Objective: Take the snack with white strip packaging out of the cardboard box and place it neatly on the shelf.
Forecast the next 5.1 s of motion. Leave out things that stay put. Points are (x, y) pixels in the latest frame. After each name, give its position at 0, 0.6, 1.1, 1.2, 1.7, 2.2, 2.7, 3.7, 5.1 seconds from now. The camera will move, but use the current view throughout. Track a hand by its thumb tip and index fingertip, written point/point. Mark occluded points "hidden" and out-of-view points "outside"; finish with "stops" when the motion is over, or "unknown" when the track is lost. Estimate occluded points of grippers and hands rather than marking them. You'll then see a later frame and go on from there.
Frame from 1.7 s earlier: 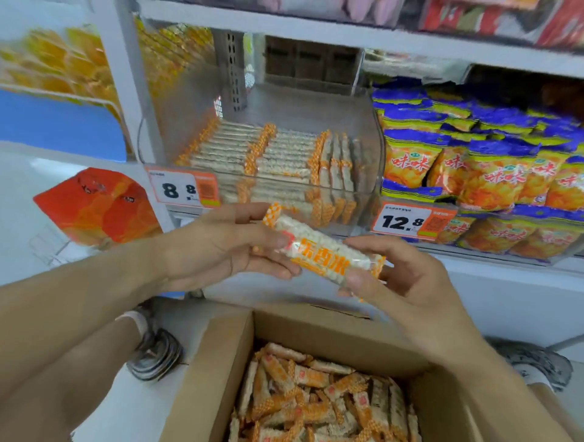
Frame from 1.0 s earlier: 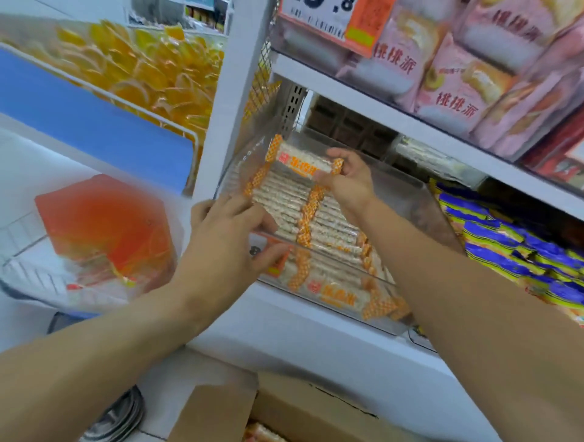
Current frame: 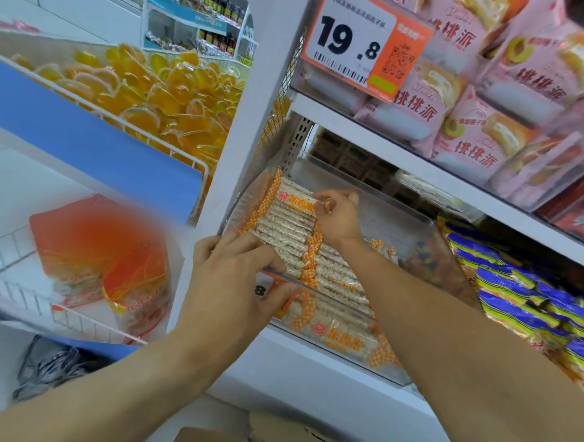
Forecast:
white and orange snack bar: hidden hidden hidden hidden outside outside outside outside (348, 219)
white and orange snack bar: hidden hidden outside outside outside outside outside outside (345, 226)
left hand: (300, 286)/(285, 276) (319, 297)/(324, 295) outside outside outside outside outside outside (272, 301)/(269, 273)
right hand: (320, 202)/(317, 196) (323, 221)/(326, 220) outside outside outside outside outside outside (352, 238)/(371, 227)

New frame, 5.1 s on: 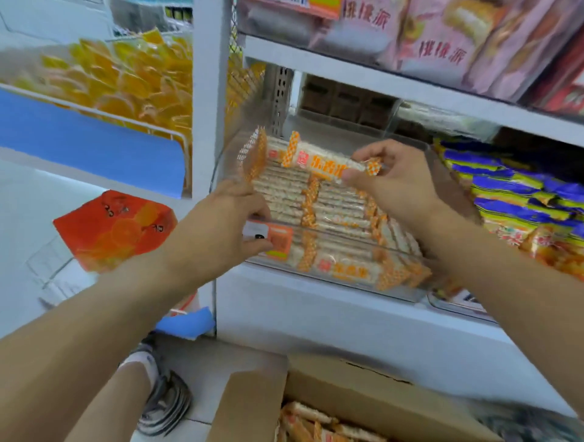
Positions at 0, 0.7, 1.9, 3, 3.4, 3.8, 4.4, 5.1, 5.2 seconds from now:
white and orange snack bar: (330, 157) (288, 158) (307, 167) hidden hidden hidden hidden hidden hidden
white and orange snack bar: (328, 164) (289, 165) (280, 164) stops
left hand: (273, 247)/(265, 223) (292, 222)/(272, 222) (376, 434)/(370, 436) (349, 436)/(340, 423) outside outside outside outside outside
right hand: (339, 174)/(355, 160) (303, 165)/(305, 154) outside outside outside outside outside outside outside

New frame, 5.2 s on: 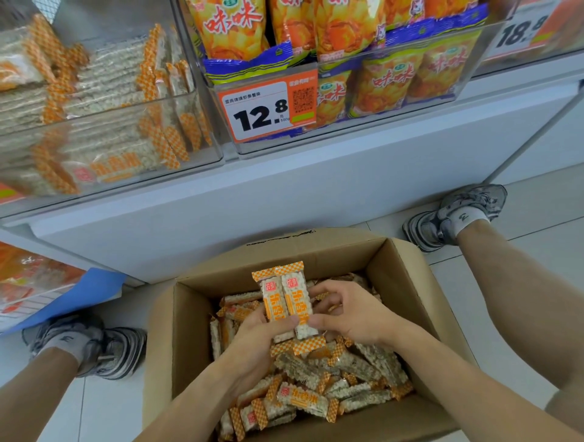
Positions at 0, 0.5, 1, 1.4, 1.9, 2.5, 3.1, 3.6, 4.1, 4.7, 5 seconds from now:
white and orange snack bar: (275, 305) (267, 295) (281, 297) (225, 280) outside outside outside outside outside outside hidden
white and orange snack bar: (297, 305) (283, 306) (276, 303) (224, 293) outside outside outside outside stops
left hand: (299, 317)/(299, 302) (283, 299)/(293, 298) (269, 282)/(271, 286) (191, 286)/(199, 257) outside outside outside outside outside (112, 248)/(115, 248) (245, 318)/(245, 314)
right hand: (307, 319)/(304, 294) (293, 315)/(286, 294) (293, 312)/(284, 291) (247, 304)/(252, 271) (1, 84)/outside (10, 85)/(0, 55) outside outside outside (146, 215)/(110, 203) (288, 307)/(277, 296)

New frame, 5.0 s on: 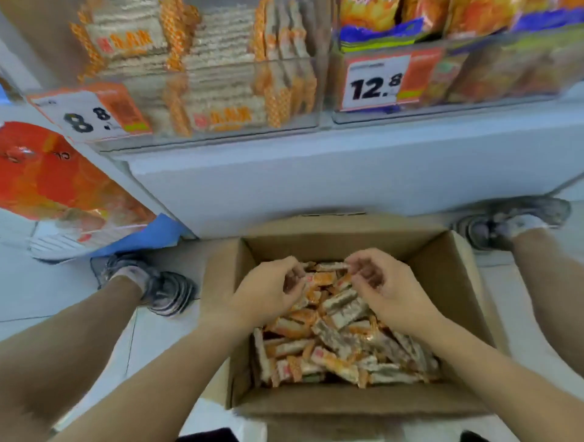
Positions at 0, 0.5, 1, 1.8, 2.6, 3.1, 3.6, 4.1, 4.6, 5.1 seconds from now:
white and orange snack bar: hidden (304, 349) (298, 348) (327, 295) (347, 278) (345, 283) (263, 147) outside (114, 34) (115, 38)
white and orange snack bar: (335, 364) (340, 368) (346, 361) (365, 308) (357, 289) (342, 294) (257, 161) outside (117, 50) (116, 53)
left hand: (305, 279)/(305, 276) (315, 364)/(314, 338) (287, 355)/(290, 332) (319, 289)/(324, 283) (358, 287)/(349, 271) (333, 277)/(331, 273) (215, 126)/(219, 92) (107, 97)/(93, 81) (107, 97)/(94, 76) (98, 89)/(94, 75)
right hand: (351, 275)/(344, 262) (358, 373)/(356, 352) (356, 370)/(356, 345) (380, 315)/(373, 293) (371, 292)/(369, 272) (363, 299)/(352, 290) (272, 176)/(291, 161) (134, 14)/outside (125, 56)/(117, 25) (130, 49)/(128, 34)

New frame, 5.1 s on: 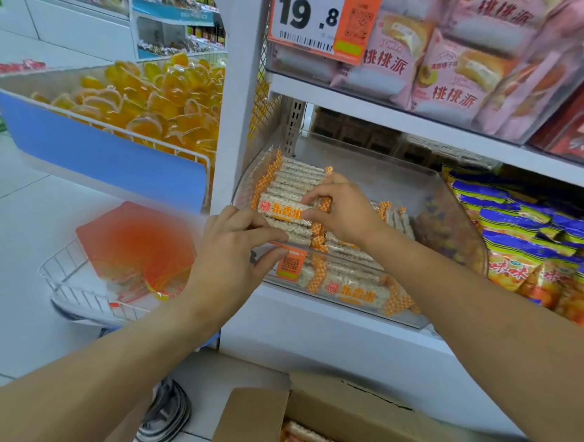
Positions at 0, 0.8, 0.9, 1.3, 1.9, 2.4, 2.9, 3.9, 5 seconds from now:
left hand: (287, 249)/(285, 235) (312, 249)/(309, 247) (339, 280)/(334, 283) outside outside outside outside outside outside
right hand: (299, 213)/(301, 202) (338, 219)/(339, 213) (359, 251)/(363, 248) outside/(408, 438) outside outside outside outside outside

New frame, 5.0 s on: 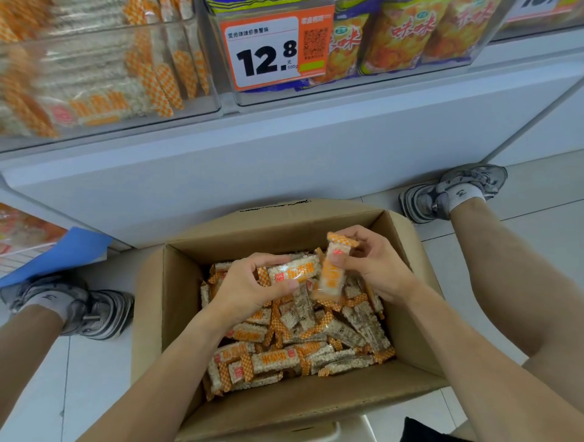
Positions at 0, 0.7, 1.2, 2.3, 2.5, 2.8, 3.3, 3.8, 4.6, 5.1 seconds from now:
white and orange snack bar: (292, 272) (287, 284) (300, 258) outside outside outside outside outside hidden hidden
white and orange snack bar: (333, 268) (303, 274) (302, 265) outside outside outside outside outside outside hidden
left hand: (299, 282)/(292, 257) (289, 263)/(293, 267) (280, 265)/(283, 258) outside outside outside outside outside (291, 312)/(288, 305) (268, 377)/(268, 349)
right hand: (331, 259)/(331, 240) (312, 261)/(309, 251) (324, 260)/(322, 240) (24, 89)/(24, 24) outside outside outside outside (325, 293)/(324, 295) (324, 337)/(329, 304)

